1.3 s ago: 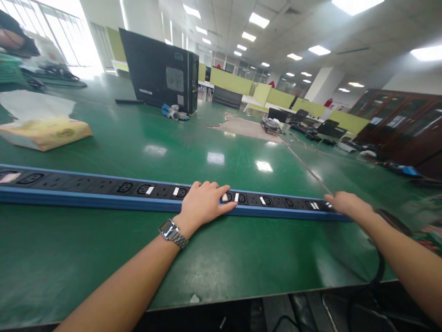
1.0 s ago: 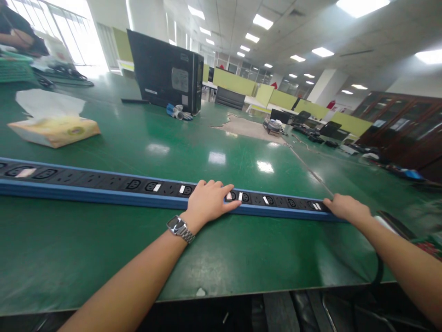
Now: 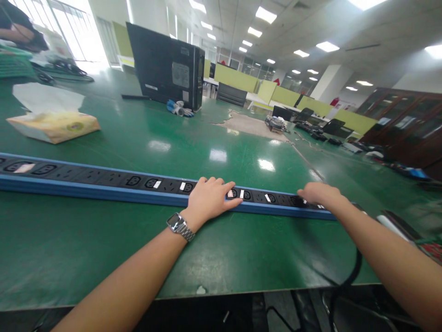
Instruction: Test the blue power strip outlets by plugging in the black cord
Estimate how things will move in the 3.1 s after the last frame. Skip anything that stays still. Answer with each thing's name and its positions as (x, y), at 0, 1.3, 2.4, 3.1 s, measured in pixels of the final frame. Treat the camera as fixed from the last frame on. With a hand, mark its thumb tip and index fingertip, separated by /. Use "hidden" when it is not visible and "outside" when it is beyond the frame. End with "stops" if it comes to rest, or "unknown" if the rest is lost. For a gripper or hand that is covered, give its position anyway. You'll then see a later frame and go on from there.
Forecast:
black power cord with plug: (358, 258) (312, 234) (297, 248) (297, 253)
right hand: (299, 191)/(307, 195) (254, 185)/(263, 192) (238, 181)/(243, 188) (247, 188)/(246, 192)

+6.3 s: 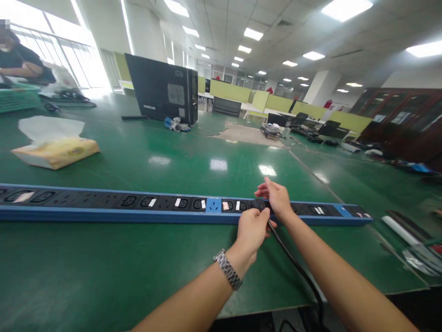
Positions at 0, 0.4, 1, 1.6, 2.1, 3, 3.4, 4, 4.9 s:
black power cord with plug: (294, 261) (261, 242) (228, 263) (193, 255) (173, 279) (228, 262) (228, 260) (272, 236) (288, 254)
left hand: (268, 209)/(271, 220) (243, 163)/(249, 184) (217, 198)/(217, 221) (167, 182)/(170, 196) (169, 199)/(159, 220) (220, 199)/(210, 224) (200, 185)/(197, 191) (206, 194)/(200, 201) (205, 195)/(200, 200)
right hand: (267, 176)/(260, 188) (265, 178)/(259, 191) (262, 180)/(257, 192) (262, 181)/(257, 193) (261, 182)/(257, 193) (260, 182)/(256, 194) (256, 186)/(254, 198) (253, 189)/(237, 201) (262, 207)/(268, 223)

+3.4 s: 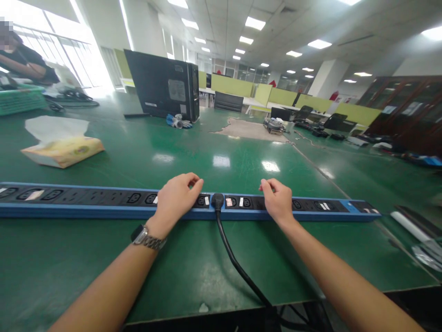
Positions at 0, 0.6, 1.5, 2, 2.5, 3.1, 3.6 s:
black power cord with plug: (231, 256) (276, 234) (292, 251) (301, 250) (341, 251) (360, 269) (359, 272)
left hand: (203, 182)/(199, 189) (208, 191)/(202, 198) stops
right hand: (259, 183)/(257, 195) (256, 186)/(240, 198) (265, 204)/(272, 220) (270, 207)/(262, 210) (326, 202)/(312, 206) (330, 208)/(334, 224) (326, 208)/(333, 220)

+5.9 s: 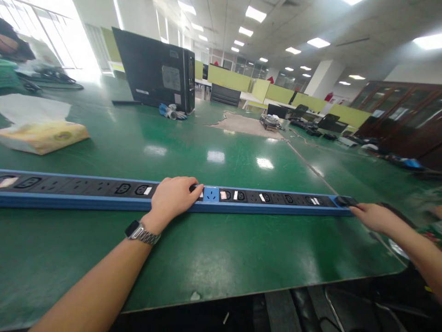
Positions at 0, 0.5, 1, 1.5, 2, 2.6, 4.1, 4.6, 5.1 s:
black power cord with plug: (399, 219) (398, 260) (400, 258) (402, 255) (370, 260) (360, 257) (297, 249) (294, 242) (294, 242)
left hand: (202, 185)/(197, 189) (202, 185)/(197, 189) (203, 186)/(197, 189) (203, 186)/(197, 190) (202, 186)/(197, 190) (202, 186)/(196, 190) (237, 288)/(244, 281) unknown

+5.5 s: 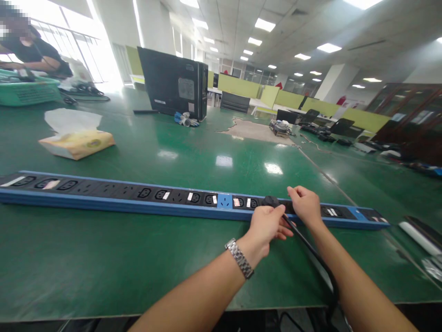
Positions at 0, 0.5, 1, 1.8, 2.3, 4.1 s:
black power cord with plug: (315, 253) (233, 262) (253, 259) (154, 262) (164, 260) (165, 261)
left hand: (288, 203)/(291, 219) (222, 197)/(222, 218) (231, 192)/(227, 216) (175, 193)/(160, 214) (178, 196)/(173, 217) (157, 251)/(158, 241)

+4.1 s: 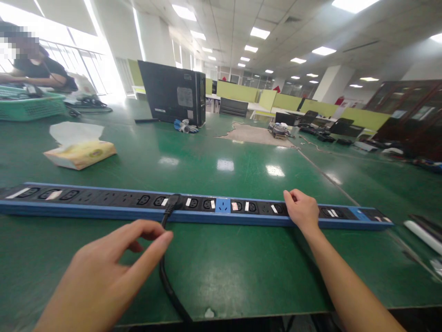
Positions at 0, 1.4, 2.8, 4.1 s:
black power cord with plug: (162, 267) (231, 263) (299, 263) (334, 265)
left hand: (154, 258)/(156, 248) (228, 209)/(218, 219) (216, 196)/(213, 200) (216, 196)/(213, 200)
right hand: (286, 193)/(288, 201) (286, 192)/(288, 200) (268, 204)/(264, 199) (302, 203)/(299, 201)

